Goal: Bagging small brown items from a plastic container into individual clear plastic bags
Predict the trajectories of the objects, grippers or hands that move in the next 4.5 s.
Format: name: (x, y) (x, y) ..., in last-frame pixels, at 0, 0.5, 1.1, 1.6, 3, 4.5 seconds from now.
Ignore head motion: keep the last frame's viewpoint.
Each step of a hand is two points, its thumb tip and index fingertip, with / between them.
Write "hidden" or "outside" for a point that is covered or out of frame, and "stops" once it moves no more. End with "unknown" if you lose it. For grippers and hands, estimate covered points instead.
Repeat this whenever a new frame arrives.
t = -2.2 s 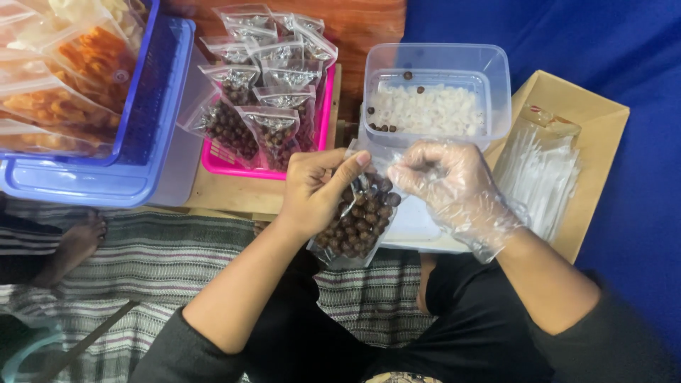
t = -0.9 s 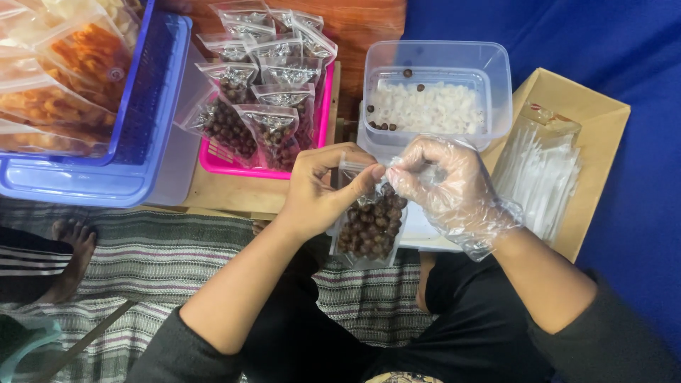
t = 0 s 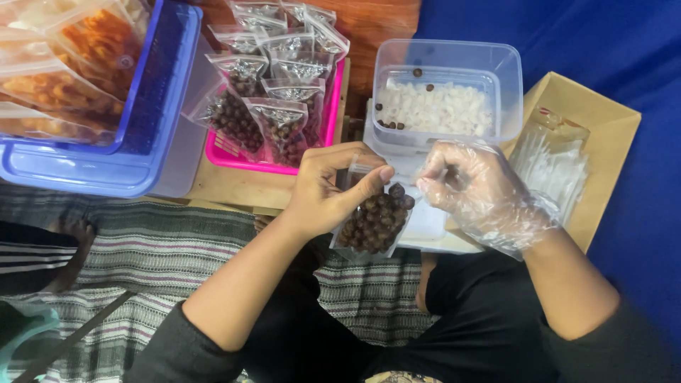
clear zip bag filled with brown balls: (375, 211) (369, 209) (380, 208) (384, 209) (393, 164) (395, 170)
left hand: (388, 169)/(389, 179) (382, 163)/(383, 171) (387, 169)/(386, 173) (389, 163)/(387, 173) (403, 204)/(395, 179) (396, 225)/(391, 202)
right hand: (420, 181)/(428, 184) (412, 174)/(416, 178) (400, 167)/(399, 164) (396, 173)/(400, 168) (393, 145)/(399, 128) (381, 170)/(385, 142)

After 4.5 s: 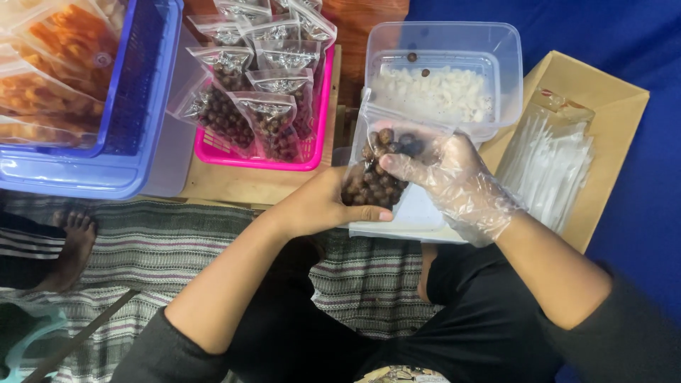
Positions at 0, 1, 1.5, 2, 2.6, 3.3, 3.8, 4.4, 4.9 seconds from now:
clear zip bag filled with brown balls: (385, 162) (204, 103) (220, 98) (231, 115) (226, 106) (245, 112) stops
left hand: (387, 219)/(383, 195) (221, 141)/(202, 118) (227, 131)/(199, 117) (256, 124)/(171, 69) (254, 112)/(173, 82) (320, 147)/(308, 85) (428, 273)/(438, 222) (405, 256)/(408, 207) (400, 252)/(403, 202)
right hand: (368, 163)/(373, 133) (375, 177)/(371, 135) (363, 186)/(356, 158) (351, 193)/(349, 170) (360, 190)/(356, 166) (536, 198)/(519, 191) (530, 186)/(514, 181) (511, 188)/(515, 201) (502, 184)/(504, 195)

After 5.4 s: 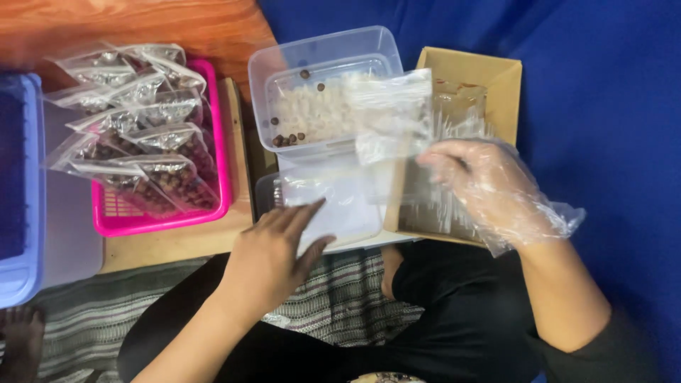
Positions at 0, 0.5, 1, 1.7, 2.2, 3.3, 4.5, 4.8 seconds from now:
empty clear zip bag: (392, 117) (274, 195) (256, 208) (256, 216) (257, 237) (290, 252) (236, 186) (236, 176)
left hand: (331, 243)/(322, 199) (295, 234)/(215, 159) (290, 245)/(203, 166) (289, 262)/(230, 184) (294, 273)/(269, 204) (279, 313)/(308, 219) (272, 207)/(233, 152) (272, 197)/(233, 141)
right hand: (428, 161)/(421, 160) (314, 221)/(308, 212) (340, 273)/(299, 225) (255, 273)/(259, 209) (266, 276)/(266, 256) (289, 208)/(300, 212) (319, 87)/(317, 80) (335, 80)/(318, 61)

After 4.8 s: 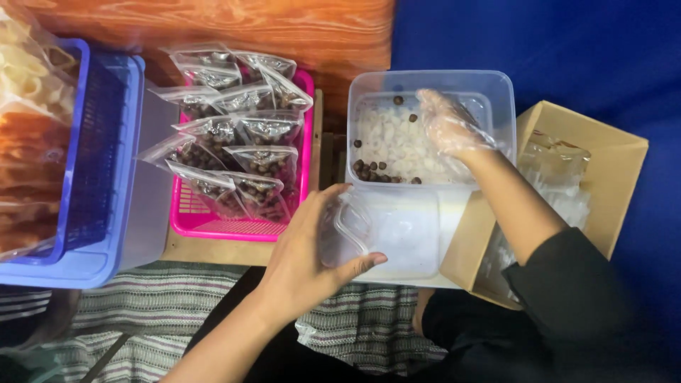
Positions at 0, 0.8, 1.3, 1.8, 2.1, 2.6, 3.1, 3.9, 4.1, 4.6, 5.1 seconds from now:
empty clear zip bag: (347, 229) (345, 236) (345, 240) (345, 237) (345, 239) (343, 237) (342, 236) (342, 236) (345, 237) (349, 237) (364, 270)
handful of small brown balls: (371, 170) (371, 170) (371, 170) (373, 168) (371, 168) (377, 168) (379, 170) (385, 168) (399, 158) (408, 184) (387, 264)
left hand: (382, 262)/(348, 189) (380, 277)/(351, 198) (381, 280)/(351, 200) (381, 279)/(351, 199) (380, 280)/(351, 199) (379, 279)/(350, 198) (377, 276)/(348, 197) (375, 277)/(350, 198) (377, 277)/(349, 198) (382, 273)/(349, 194) (395, 291)/(360, 224)
right hand: (434, 118)/(418, 94) (366, 146)/(360, 142) (359, 148)/(354, 142) (368, 181)/(358, 172) (375, 181)/(357, 171) (377, 182)/(372, 178) (378, 181)/(365, 171) (375, 169)/(368, 167) (383, 145)/(376, 149) (405, 194)/(392, 166) (383, 267)/(363, 240)

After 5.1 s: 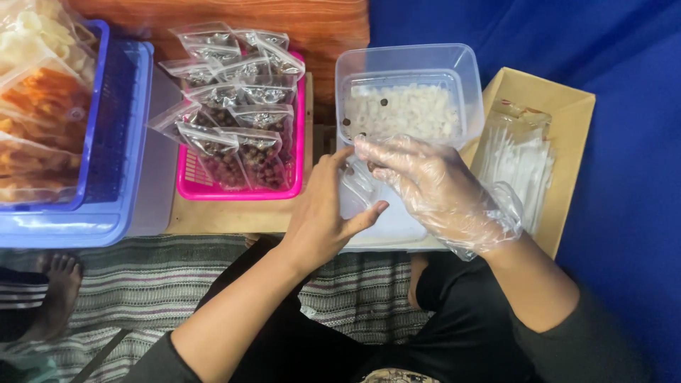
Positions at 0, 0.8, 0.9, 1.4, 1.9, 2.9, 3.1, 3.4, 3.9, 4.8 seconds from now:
empty clear zip bag: (356, 188) (361, 190) (362, 188) (365, 187) (362, 185) (331, 172) (328, 174) stops
handful of small brown balls: hidden hidden hidden hidden hidden (364, 139) (352, 129) (353, 135) (357, 132) (371, 128)
left hand: (384, 204)/(350, 150) (387, 205)/(369, 162) (386, 203)/(366, 158) (390, 206)/(366, 152) (383, 204)/(362, 148) (351, 189)/(329, 141) (348, 191)/(326, 144) stops
right hand: (372, 173)/(354, 147) (377, 188)/(356, 159) (378, 182)/(358, 153) (388, 176)/(369, 139) (403, 146)/(392, 97) (376, 115)/(362, 105) (357, 123)/(341, 116) (348, 124)/(345, 129) (355, 141)/(344, 140) (362, 130)/(355, 129)

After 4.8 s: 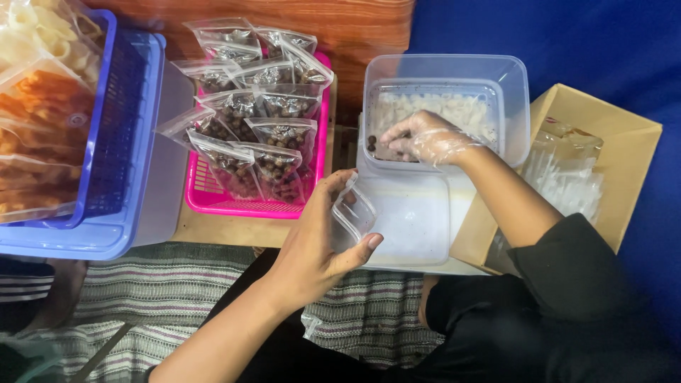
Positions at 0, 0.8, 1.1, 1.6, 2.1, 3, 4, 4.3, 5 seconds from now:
empty clear zip bag: (352, 214) (376, 215) (391, 235) (389, 248) (389, 243) (388, 250) (356, 218) (340, 207) (349, 195)
handful of small brown balls: (400, 145) (399, 195) (405, 223) (401, 241) (397, 241) (377, 251) hidden hidden hidden
left hand: (376, 238)/(351, 176) (405, 235)/(371, 171) (421, 253)/(391, 185) (420, 267)/(390, 197) (419, 261)/(390, 192) (421, 272)/(391, 196) (379, 245)/(346, 181) (367, 225)/(325, 168) (377, 214)/(333, 161)
right hand: (391, 146)/(382, 143) (402, 201)/(380, 182) (411, 234)/(393, 216) (413, 248)/(392, 239) (413, 259)/(391, 244) (421, 252)/(401, 232) (443, 147)/(415, 123) (402, 127)/(393, 126) (380, 148)/(367, 149)

